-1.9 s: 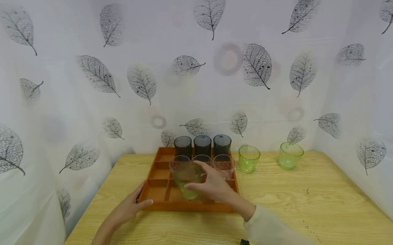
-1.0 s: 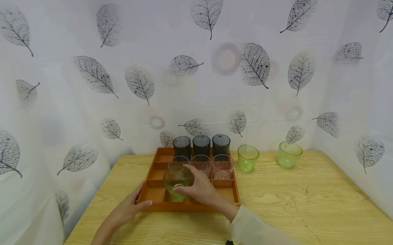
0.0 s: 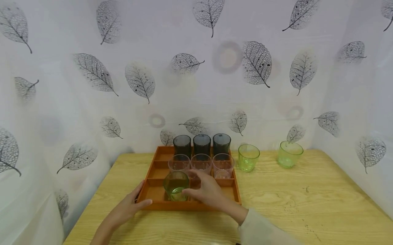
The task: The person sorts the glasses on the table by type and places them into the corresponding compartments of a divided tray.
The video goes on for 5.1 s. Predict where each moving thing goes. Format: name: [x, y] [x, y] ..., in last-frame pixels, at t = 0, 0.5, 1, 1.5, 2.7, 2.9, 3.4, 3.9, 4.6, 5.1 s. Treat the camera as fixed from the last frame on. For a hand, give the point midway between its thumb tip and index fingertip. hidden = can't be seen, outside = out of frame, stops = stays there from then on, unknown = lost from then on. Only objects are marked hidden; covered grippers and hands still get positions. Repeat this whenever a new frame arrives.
green glass cup: [248, 158] [248, 158] [248, 158] [248, 158] [248, 158] [248, 158] [248, 157] [247, 158] [251, 166] [250, 175]
right hand: [185, 181] [204, 173] [227, 169] [247, 165] [258, 156] [256, 155] [252, 152] [250, 152] [253, 159] [252, 167]

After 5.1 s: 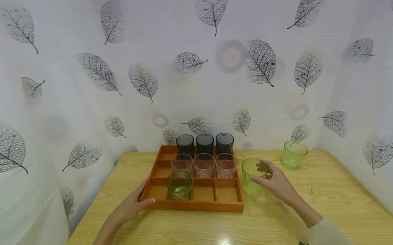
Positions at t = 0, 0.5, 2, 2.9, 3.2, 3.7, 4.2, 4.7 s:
green glass cup: [254, 176] [253, 182] [242, 179] [213, 179] [209, 180] [205, 183] [205, 185] [204, 186]
right hand: [256, 167] [254, 173] [242, 171] [213, 172] [210, 173] [206, 175] [206, 180] [220, 175]

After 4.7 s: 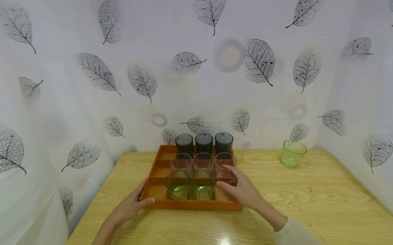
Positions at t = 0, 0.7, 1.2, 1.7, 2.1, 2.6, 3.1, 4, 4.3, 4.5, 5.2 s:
green glass cup: [293, 154] [293, 154] [293, 154] [293, 154] [293, 154] [293, 154] [292, 153] [292, 155] [292, 157] [290, 161] [285, 173]
right hand: [219, 174] [256, 169] [280, 166] [302, 168] [307, 166] [303, 157] [299, 151] [296, 151] [297, 154] [295, 156] [288, 168]

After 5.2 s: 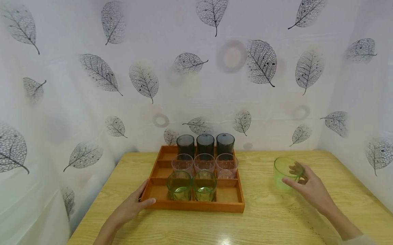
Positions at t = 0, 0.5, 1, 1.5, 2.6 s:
green glass cup: [287, 174] [280, 182] [272, 187] [259, 185] [229, 181]
right hand: [290, 170] [282, 177] [273, 182] [260, 180] [230, 176]

